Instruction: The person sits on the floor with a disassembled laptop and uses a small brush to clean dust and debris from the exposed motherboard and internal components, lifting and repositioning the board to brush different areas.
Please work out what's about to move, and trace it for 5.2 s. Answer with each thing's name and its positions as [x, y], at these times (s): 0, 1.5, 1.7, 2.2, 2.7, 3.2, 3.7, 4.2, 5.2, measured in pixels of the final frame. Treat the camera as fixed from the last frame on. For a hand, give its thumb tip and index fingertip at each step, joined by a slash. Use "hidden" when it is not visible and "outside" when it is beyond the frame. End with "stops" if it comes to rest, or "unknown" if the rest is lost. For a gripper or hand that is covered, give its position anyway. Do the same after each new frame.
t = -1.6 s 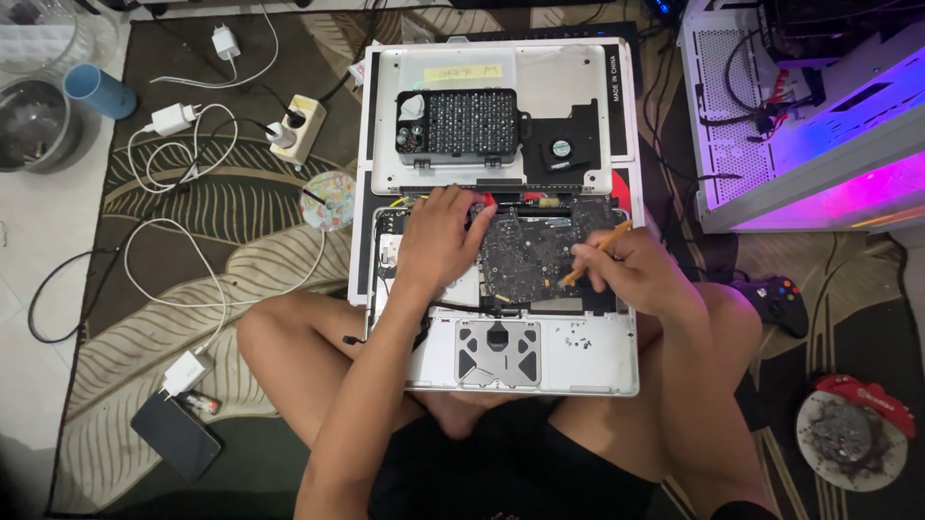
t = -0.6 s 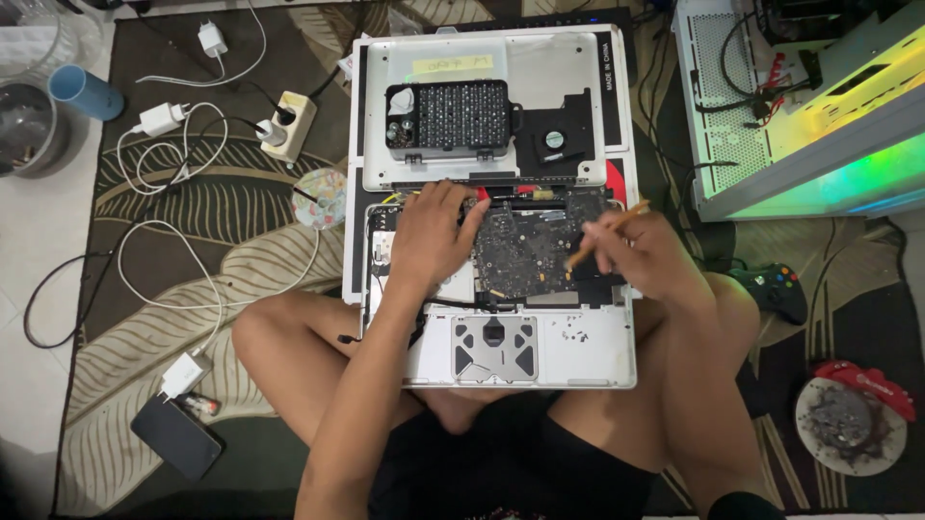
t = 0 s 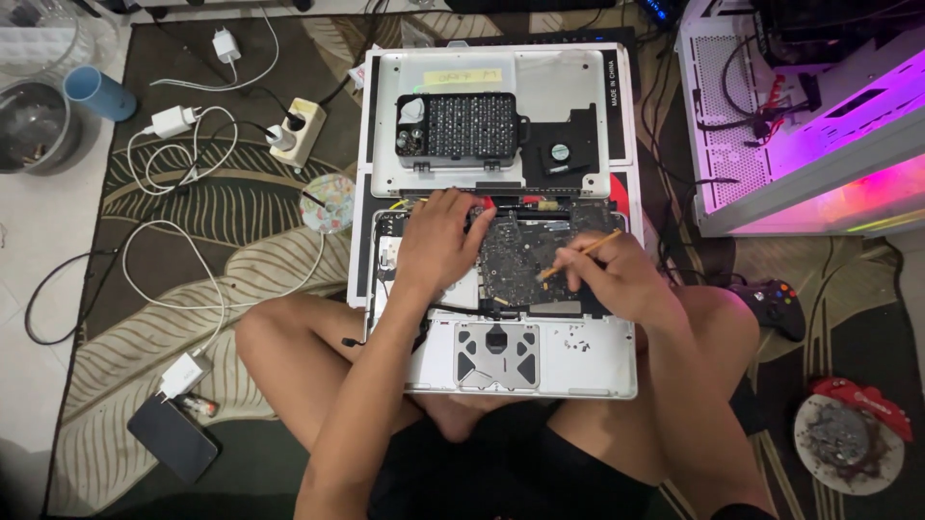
small orange-handled brush: [581, 254] [587, 254] [591, 240] [587, 236] [612, 226] [622, 224] [630, 219] [641, 217] [658, 207]
right hand: [561, 252]/[559, 276] [574, 245]/[572, 273] [569, 241]/[562, 257] [573, 237]/[561, 244] [596, 222]/[583, 238] [609, 216]/[598, 242] [618, 210]/[604, 231] [634, 201]/[615, 222] [653, 191]/[634, 218]

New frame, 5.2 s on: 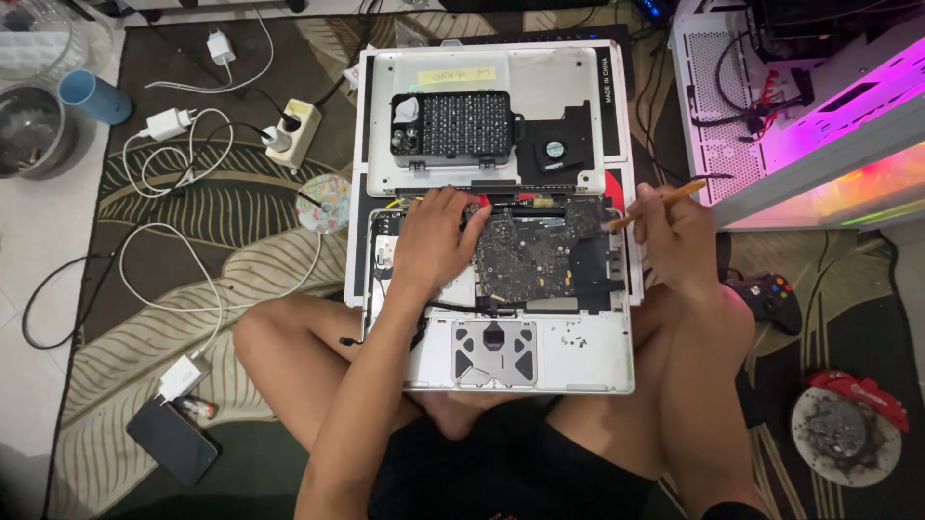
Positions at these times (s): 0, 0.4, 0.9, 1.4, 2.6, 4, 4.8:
small orange-handled brush: [653, 204] [642, 196] [614, 202] [602, 214] [557, 235] [517, 240] [532, 252]
left hand: [489, 213]/[476, 206] [489, 214]/[475, 206] [487, 214]/[474, 207] [488, 214]/[475, 207] [485, 213]/[474, 206] [473, 204]/[468, 216] [473, 203]/[470, 213]
right hand: [648, 187]/[629, 215] [630, 183]/[613, 205] [604, 193]/[589, 211] [580, 209]/[574, 241] [542, 230]/[534, 247] [509, 259]/[496, 229] [525, 248]/[514, 255]

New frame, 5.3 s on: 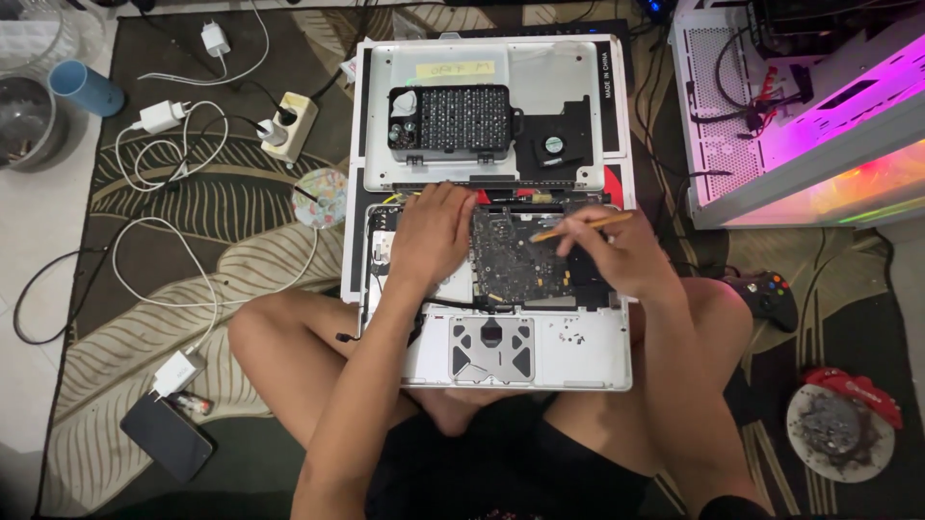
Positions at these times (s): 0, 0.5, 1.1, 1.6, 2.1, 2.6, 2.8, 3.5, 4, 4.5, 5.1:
small orange-handled brush: [581, 227] [629, 207] [653, 207] [638, 202] [612, 212] [590, 231] [582, 238] [537, 255] [522, 266] [546, 251] [575, 236]
right hand: [572, 218]/[560, 230] [616, 200]/[608, 225] [644, 191]/[633, 220] [626, 190]/[613, 211] [594, 207]/[589, 229] [574, 225]/[579, 258] [560, 231]/[565, 258] [516, 254]/[517, 271] [503, 267]/[504, 280] [529, 248]/[534, 271] [560, 239]/[566, 269]

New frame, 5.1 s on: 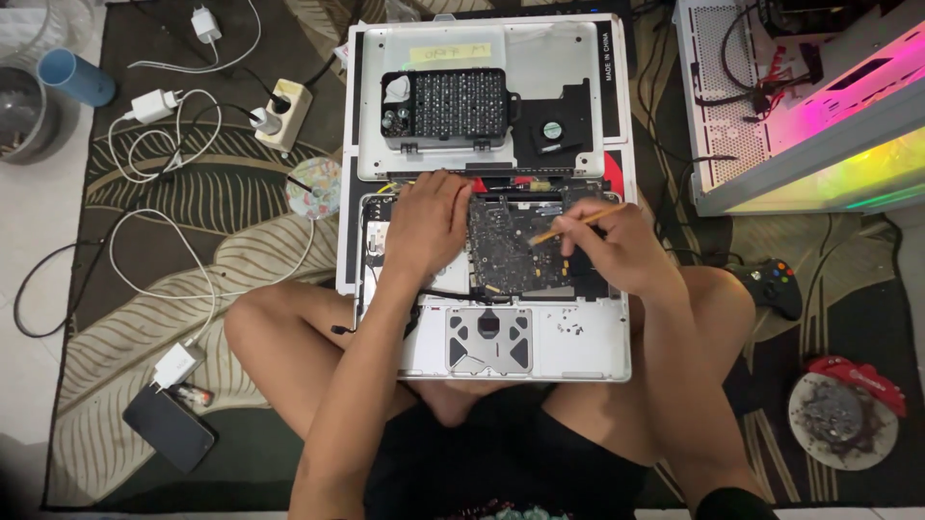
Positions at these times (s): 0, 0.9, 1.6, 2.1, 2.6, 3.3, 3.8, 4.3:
small orange-handled brush: [577, 224] [595, 241] [579, 233] [563, 247] [556, 243] [554, 232] [532, 252] [519, 267]
right hand: [561, 227]/[567, 258] [577, 233]/[586, 260] [556, 238]/[564, 264] [538, 252]/[547, 269] [532, 253]/[538, 266] [525, 240]/[524, 250] [517, 257]/[508, 264] [508, 270]/[496, 278]

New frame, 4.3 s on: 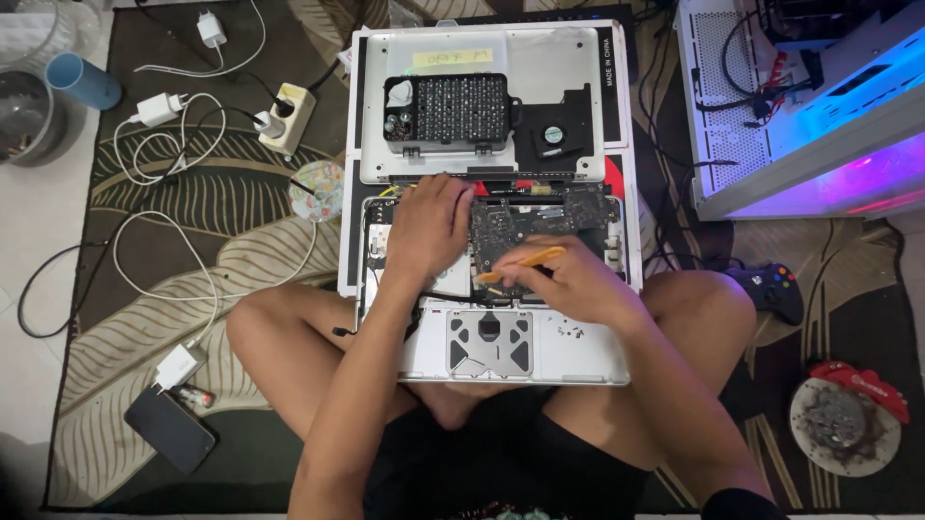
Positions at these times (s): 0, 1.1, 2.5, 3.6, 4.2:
small orange-handled brush: [520, 266] [534, 264] [590, 246] [627, 232] [619, 245]
right hand: [510, 269]/[497, 276] [525, 268]/[519, 283] [580, 246]/[572, 253] [613, 238]/[605, 256] [603, 249]/[601, 271]

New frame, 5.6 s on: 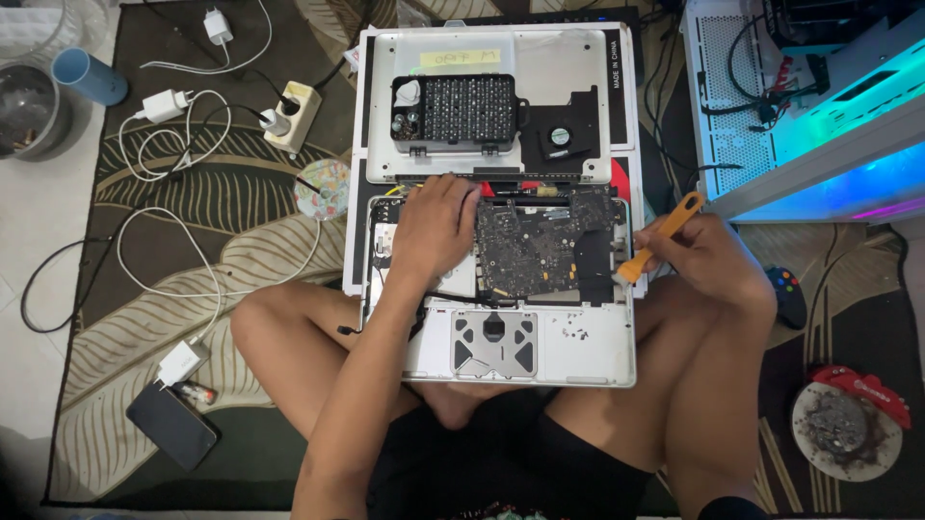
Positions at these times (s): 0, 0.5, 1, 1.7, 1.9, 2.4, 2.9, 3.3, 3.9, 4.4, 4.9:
small orange-handled brush: [661, 238] [682, 216] [616, 226] [618, 220] [638, 204] [658, 197] [676, 193] [648, 202] [616, 215] [596, 228] [584, 233]
right hand: [648, 242]/[640, 242] [668, 218]/[661, 217] [601, 232]/[593, 226] [603, 219]/[593, 217] [613, 211]/[604, 207] [645, 194]/[633, 207] [667, 188]/[654, 199] [630, 197]/[622, 207] [602, 211]/[595, 213] [578, 219]/[565, 229] [563, 229]/[552, 241]

